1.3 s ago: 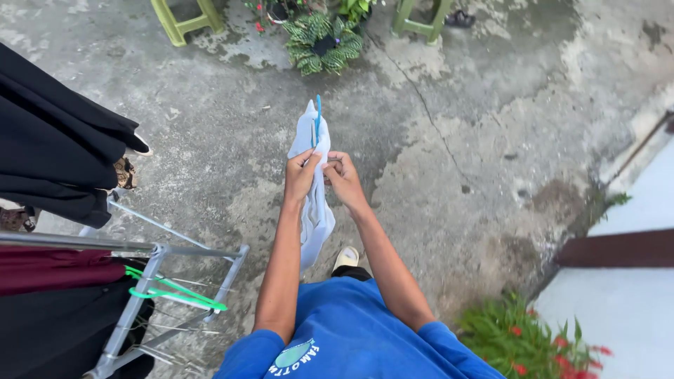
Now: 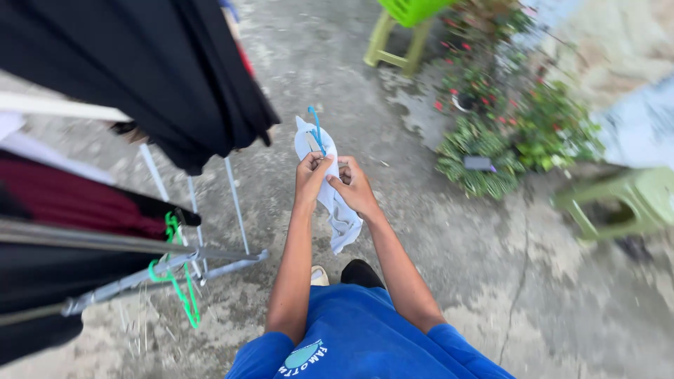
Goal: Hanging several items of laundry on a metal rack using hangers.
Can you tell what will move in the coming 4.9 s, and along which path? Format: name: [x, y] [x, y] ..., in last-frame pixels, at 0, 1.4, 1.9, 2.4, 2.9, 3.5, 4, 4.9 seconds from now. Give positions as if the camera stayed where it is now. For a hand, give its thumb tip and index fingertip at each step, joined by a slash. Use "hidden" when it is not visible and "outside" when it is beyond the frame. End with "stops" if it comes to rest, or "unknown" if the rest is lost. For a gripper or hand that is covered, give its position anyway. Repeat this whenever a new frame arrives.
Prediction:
white collared shirt on blue hanger: [331, 189] [177, 117] [70, 45] [58, 20] [68, 29] [180, 64] stops
left hand: [329, 156]/[329, 157] [177, 30]/[138, 24] outside outside outside [142, 42]/[88, 42] [218, 219]/[201, 225] outside
right hand: [327, 177]/[333, 160] [181, 56]/[148, 33] outside outside outside [219, 5]/outside [218, 127]/[208, 129] outside

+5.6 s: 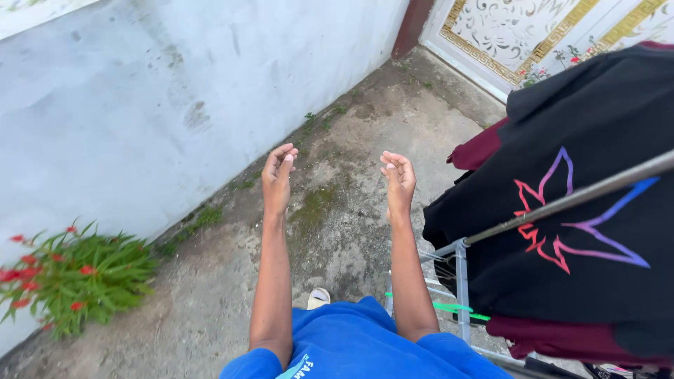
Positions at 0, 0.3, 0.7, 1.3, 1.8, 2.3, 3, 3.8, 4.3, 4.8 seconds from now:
white printed T-shirt on pink hanger: outside outside outside outside outside outside outside outside outside [574, 224]
left hand: [289, 157]/[291, 146] [320, 108]/[324, 102] [362, 38]/[368, 35] [459, 17]/[465, 17] [592, 28]/[598, 31] outside outside outside outside outside
right hand: [390, 165]/[389, 156] [405, 131]/[405, 123] [430, 69]/[433, 62] [512, 60]/[517, 55] [629, 80]/[637, 77] outside outside outside outside outside

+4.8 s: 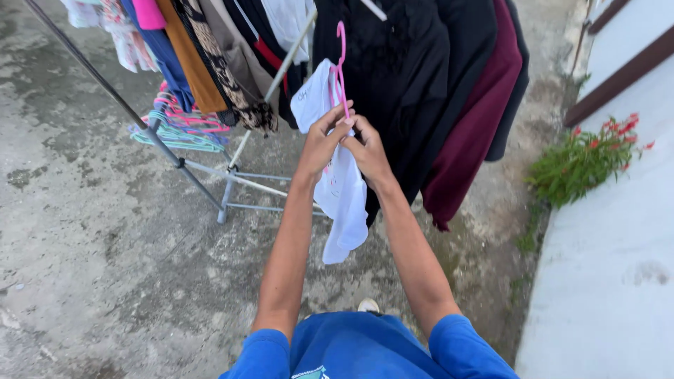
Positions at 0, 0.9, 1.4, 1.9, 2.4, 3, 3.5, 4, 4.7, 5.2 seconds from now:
white printed T-shirt on pink hanger: [337, 174] [495, 279] [566, 255] [554, 162] [523, 92] [499, 33] [460, 8] outside outside outside
left hand: [351, 122]/[351, 104] [551, 264]/[555, 268] [601, 220]/[607, 220] [593, 118]/[599, 121] [552, 51]/[555, 51] outside outside outside outside outside
right hand: [341, 137]/[338, 126] [545, 274]/[538, 277] [595, 224]/[589, 216] [587, 124]/[581, 120] [542, 61]/[537, 58] [506, 8]/[500, 8] outside outside outside outside

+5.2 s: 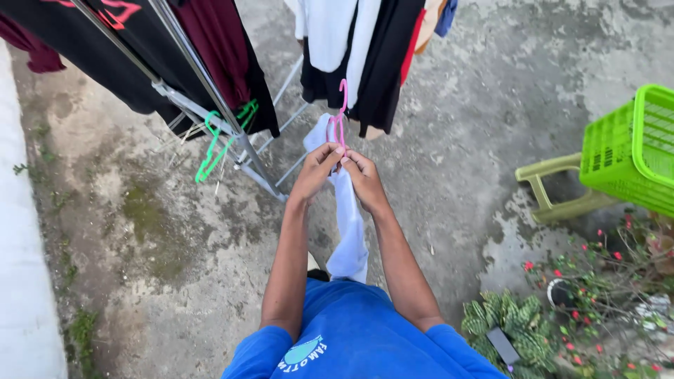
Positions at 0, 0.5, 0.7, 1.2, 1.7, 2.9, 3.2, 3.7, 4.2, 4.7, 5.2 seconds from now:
white printed T-shirt on pink hanger: [344, 200] [315, 144] [324, 131] [337, 73] outside outside [353, 36] stops
left hand: [340, 150]/[347, 153] [329, 103]/[331, 85] [353, 72]/[347, 46] outside outside outside [317, 3]/outside [288, 157]/[276, 146] [151, 264]/[140, 248] [26, 329]/[19, 313] outside
right hand: [343, 159]/[335, 161] [332, 107]/[321, 99] [350, 93]/[338, 66] [384, 23]/outside outside outside [380, 4]/outside [334, 109]/[332, 110] [209, 174]/[204, 174] [91, 217]/[81, 215] outside

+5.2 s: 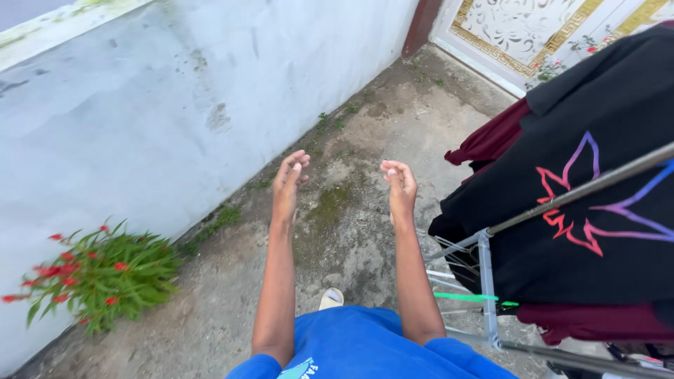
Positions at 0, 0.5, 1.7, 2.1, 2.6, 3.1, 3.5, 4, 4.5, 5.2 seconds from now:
black garment on white hanger: hidden hidden [606, 266] [606, 266] [606, 266] [606, 266] [606, 266] [627, 280] [637, 239] [501, 201]
left hand: [297, 166]/[302, 153] [322, 69]/[328, 65] outside [661, 37]/[666, 46] outside outside outside outside outside [658, 73]/[647, 85]
right hand: [391, 170]/[388, 164] [393, 85]/[391, 79] [603, 38]/[607, 35] [669, 77]/outside [656, 95]/[665, 100] outside outside outside outside [643, 82]/[644, 91]

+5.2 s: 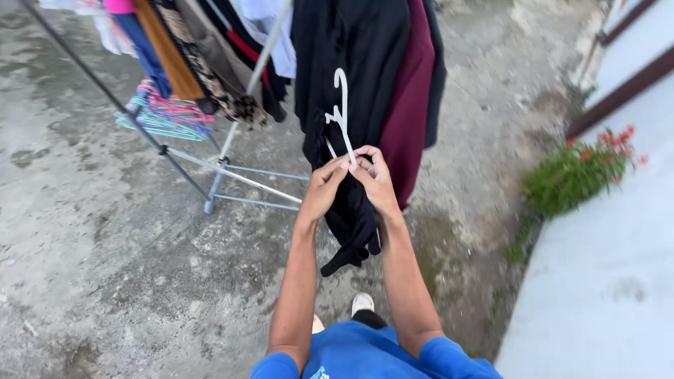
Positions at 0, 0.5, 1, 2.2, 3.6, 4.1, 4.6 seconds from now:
black garment on white hanger: [348, 205] [411, 275] [476, 258] [465, 153] [418, 73] [391, 56] [366, 37]
left hand: [344, 163]/[355, 153] [468, 233]/[477, 224] [559, 225]/[567, 223] [546, 68]/[541, 59] outside outside outside
right hand: [353, 163]/[357, 150] [475, 231]/[479, 212] [564, 231]/[568, 211] [539, 78]/[539, 64] outside outside outside

